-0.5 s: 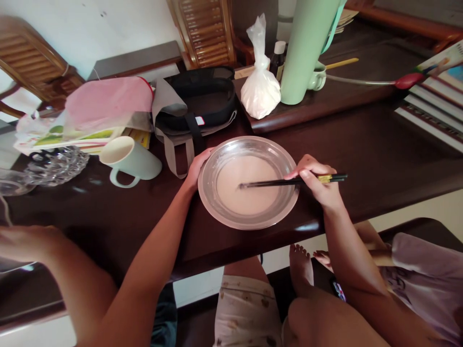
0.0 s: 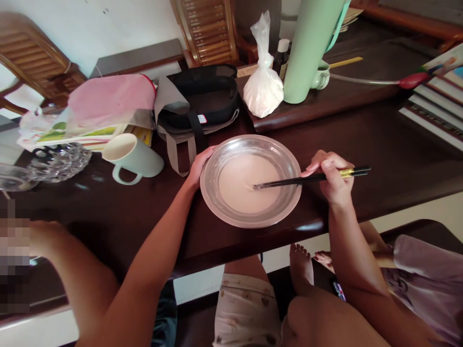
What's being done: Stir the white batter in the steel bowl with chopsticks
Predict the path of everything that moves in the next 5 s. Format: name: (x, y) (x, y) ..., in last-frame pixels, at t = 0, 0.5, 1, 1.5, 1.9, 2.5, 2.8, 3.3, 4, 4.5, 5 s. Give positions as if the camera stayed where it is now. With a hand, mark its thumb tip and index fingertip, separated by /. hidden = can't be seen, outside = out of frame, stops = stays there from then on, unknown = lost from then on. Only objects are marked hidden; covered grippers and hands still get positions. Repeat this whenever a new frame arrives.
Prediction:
black and gold chopsticks: (312, 178) (296, 174) (304, 182) (302, 173) (307, 181) (311, 179) (311, 180) (302, 174) (312, 177) (301, 173) (301, 181)

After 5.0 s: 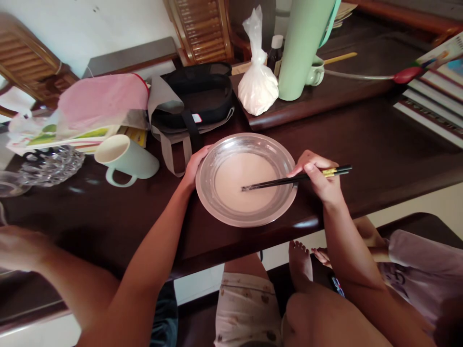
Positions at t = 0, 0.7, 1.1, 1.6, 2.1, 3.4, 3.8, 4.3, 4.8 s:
black and gold chopsticks: (297, 178) (292, 177) (292, 172) (311, 176) (294, 173) (304, 172) (305, 178) (301, 171) (295, 179)
right hand: (304, 164)/(293, 173) (300, 165)/(292, 173) (302, 164)/(292, 172) (316, 160)/(302, 171) (304, 163)/(293, 173) (310, 162)/(298, 172) (308, 162)/(296, 173) (309, 162)/(297, 172) (303, 165)/(292, 174)

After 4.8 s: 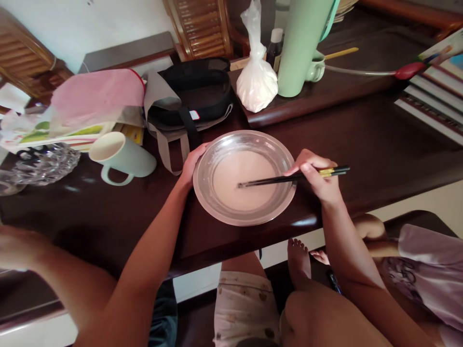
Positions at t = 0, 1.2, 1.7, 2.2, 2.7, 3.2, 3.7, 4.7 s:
black and gold chopsticks: (294, 177) (296, 177) (308, 173) (293, 173) (300, 178) (308, 173) (297, 173) (308, 174)
right hand: (302, 163)/(291, 173) (304, 162)/(292, 172) (311, 159)/(298, 171) (303, 163)/(292, 172) (306, 163)/(295, 173) (312, 159)/(300, 170) stops

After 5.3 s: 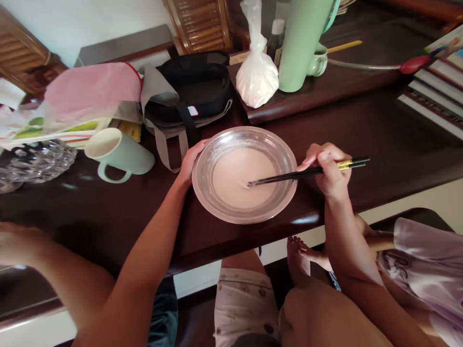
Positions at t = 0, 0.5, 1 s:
black and gold chopsticks: (309, 173) (300, 165) (296, 173)

